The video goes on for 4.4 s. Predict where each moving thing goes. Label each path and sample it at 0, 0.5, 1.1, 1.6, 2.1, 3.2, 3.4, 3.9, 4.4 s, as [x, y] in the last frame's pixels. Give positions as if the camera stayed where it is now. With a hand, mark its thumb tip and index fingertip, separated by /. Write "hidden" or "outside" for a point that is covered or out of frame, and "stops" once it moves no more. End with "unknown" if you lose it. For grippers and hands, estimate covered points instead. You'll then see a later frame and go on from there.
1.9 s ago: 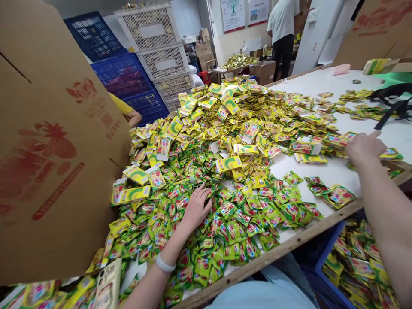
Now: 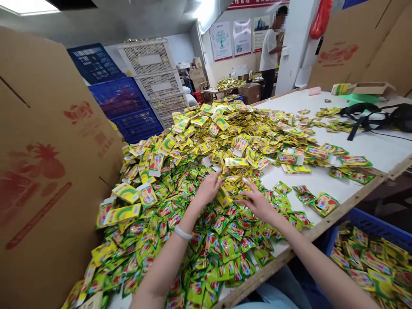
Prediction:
small yellow candy box: [223, 197] [222, 190] [214, 212] [214, 206] [223, 200] [263, 163] [281, 144] hidden hidden
small yellow candy box: hidden hidden hidden hidden hidden hidden hidden [241, 153] [206, 188]
yellow and green candy sachets: [243, 197] [237, 212] [215, 192] [220, 196] hidden hidden hidden hidden hidden
left hand: [221, 180]/[223, 173] [229, 190]/[212, 180] [226, 208]/[226, 198] [226, 214]/[230, 199] [231, 214]/[226, 182] [224, 197]/[225, 186] [223, 198]/[224, 186] [220, 197]/[221, 184] [224, 193]/[224, 190]
right hand: [242, 200]/[238, 200] [234, 212]/[231, 206] [217, 190]/[215, 189] [221, 197]/[221, 197] [226, 201]/[231, 202] [276, 162]/[267, 157] [289, 151]/[281, 139] [255, 152]/[254, 151] [238, 182]/[233, 174]

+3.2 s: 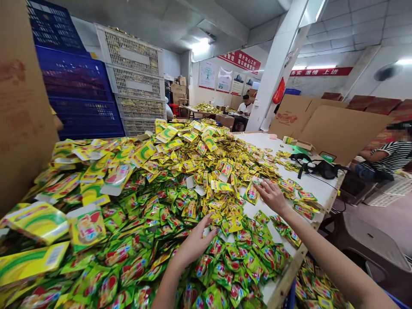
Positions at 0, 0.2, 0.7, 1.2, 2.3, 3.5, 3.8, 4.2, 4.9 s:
small yellow candy box: [252, 192] [270, 177] hidden hidden hidden hidden hidden hidden hidden
small yellow candy box: hidden hidden [240, 180] [216, 219] [192, 230] stops
green and yellow candy sachets: hidden hidden hidden hidden [228, 232] [225, 227] [223, 230] [214, 225] [220, 215]
left hand: [216, 231]/[214, 215] [215, 231]/[212, 215] [211, 230]/[209, 213] [219, 224]/[215, 221] [225, 232]/[224, 226] [226, 229]/[225, 225] [224, 234]/[222, 222] [219, 228]/[219, 223] [197, 217]/[183, 201]
right hand: [262, 193]/[254, 187] [274, 184]/[267, 172] [245, 180]/[242, 179] [236, 212]/[229, 201] [234, 228]/[235, 227] [228, 229]/[234, 231] [249, 200]/[251, 193] unknown

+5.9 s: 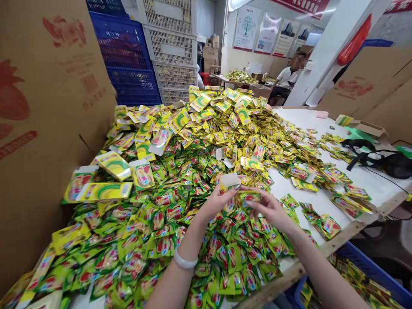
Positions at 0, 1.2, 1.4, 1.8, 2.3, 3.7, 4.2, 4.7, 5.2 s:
small yellow candy box: [229, 188] [240, 202] [243, 202] [251, 209] [297, 180] hidden hidden hidden hidden
left hand: [242, 189]/[244, 183] [252, 225]/[246, 185] [253, 224]/[245, 186] [253, 232]/[247, 191] [245, 190]/[240, 177] [234, 179]/[237, 181] [241, 185]/[239, 180] [243, 185]/[241, 179] [245, 190]/[242, 182]
right hand: [248, 205]/[244, 195] [252, 206]/[260, 216] [254, 215]/[250, 215] [253, 220]/[251, 222] [287, 181]/[290, 175] [241, 180]/[245, 188] [236, 188]/[236, 188] [239, 190]/[236, 189] [240, 191]/[238, 191]

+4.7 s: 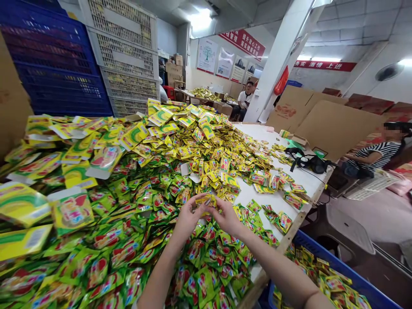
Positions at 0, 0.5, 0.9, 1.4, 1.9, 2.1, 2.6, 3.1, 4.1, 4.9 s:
yellow and green candy sachets: [206, 201] [206, 204] [204, 202] [204, 202] [203, 203] [204, 202] [203, 201] [192, 191] [186, 195] [233, 188]
left hand: [209, 202]/[208, 196] [212, 206]/[210, 198] [210, 205]/[209, 198] [210, 206]/[208, 200] [210, 206]/[208, 200] [210, 206]/[208, 200] [208, 202]/[206, 200] [200, 194]/[192, 189] [186, 191]/[187, 185] [203, 203]/[194, 189]
right hand: [207, 207]/[204, 207] [208, 208]/[206, 208] [206, 208]/[202, 206] [205, 209]/[202, 207] [205, 209]/[201, 206] [205, 209]/[201, 206] [203, 211]/[203, 210] [303, 136]/[311, 128] [239, 177]/[241, 180] [235, 192]/[232, 189]

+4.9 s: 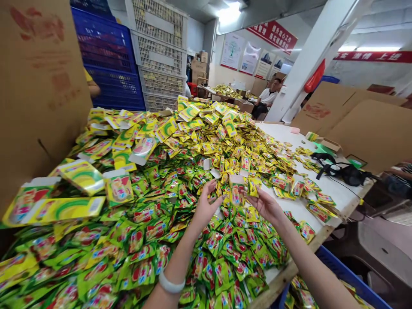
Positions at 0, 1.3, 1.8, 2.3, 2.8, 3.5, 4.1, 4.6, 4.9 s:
small yellow candy box: [237, 191] [222, 217] [226, 216] [225, 216] [230, 219] [238, 212] [274, 191] stops
small yellow candy box: [245, 162] [245, 162] [245, 162] [245, 162] [245, 162] [245, 162] [245, 164] [216, 258] [216, 258]
yellow and green candy sachets: [254, 186] [230, 190] [232, 205] [230, 209] hidden hidden hidden hidden hidden
left hand: [224, 196]/[215, 182] [238, 217]/[236, 211] [239, 225]/[238, 193] [235, 229]/[239, 198] [238, 235]/[236, 201] [244, 230]/[238, 193] [212, 189]/[207, 184] [196, 185]/[193, 182] [204, 187]/[200, 183]
right hand: [256, 190]/[252, 187] [233, 195]/[229, 191] [236, 202]/[233, 205] [235, 210]/[235, 214] [237, 227]/[233, 230] [248, 215]/[249, 219] [244, 169]/[245, 161] [243, 206]/[235, 198] [238, 212]/[242, 211]

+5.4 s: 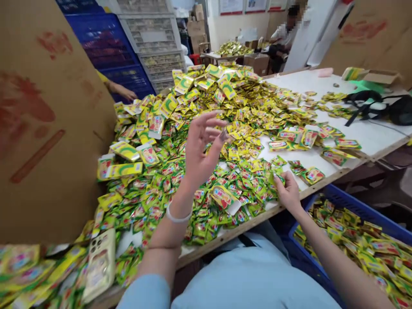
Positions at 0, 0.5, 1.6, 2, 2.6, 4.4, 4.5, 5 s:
green candy sachets: hidden hidden hidden hidden [246, 190] [237, 149] [237, 147] [253, 134]
left hand: [226, 139]/[218, 117] [192, 169]/[184, 142] [221, 198]/[209, 179] [231, 197]/[227, 179] [245, 192]/[242, 191] [233, 146]/[236, 149] [236, 147]/[237, 150] [239, 145]/[237, 139]
right hand: [275, 176]/[281, 183] [265, 194]/[272, 204] [245, 193]/[243, 192] [247, 194]/[245, 197] [253, 188]/[250, 193] [238, 144]/[237, 147] [238, 145]/[239, 146] [252, 133]/[251, 135]

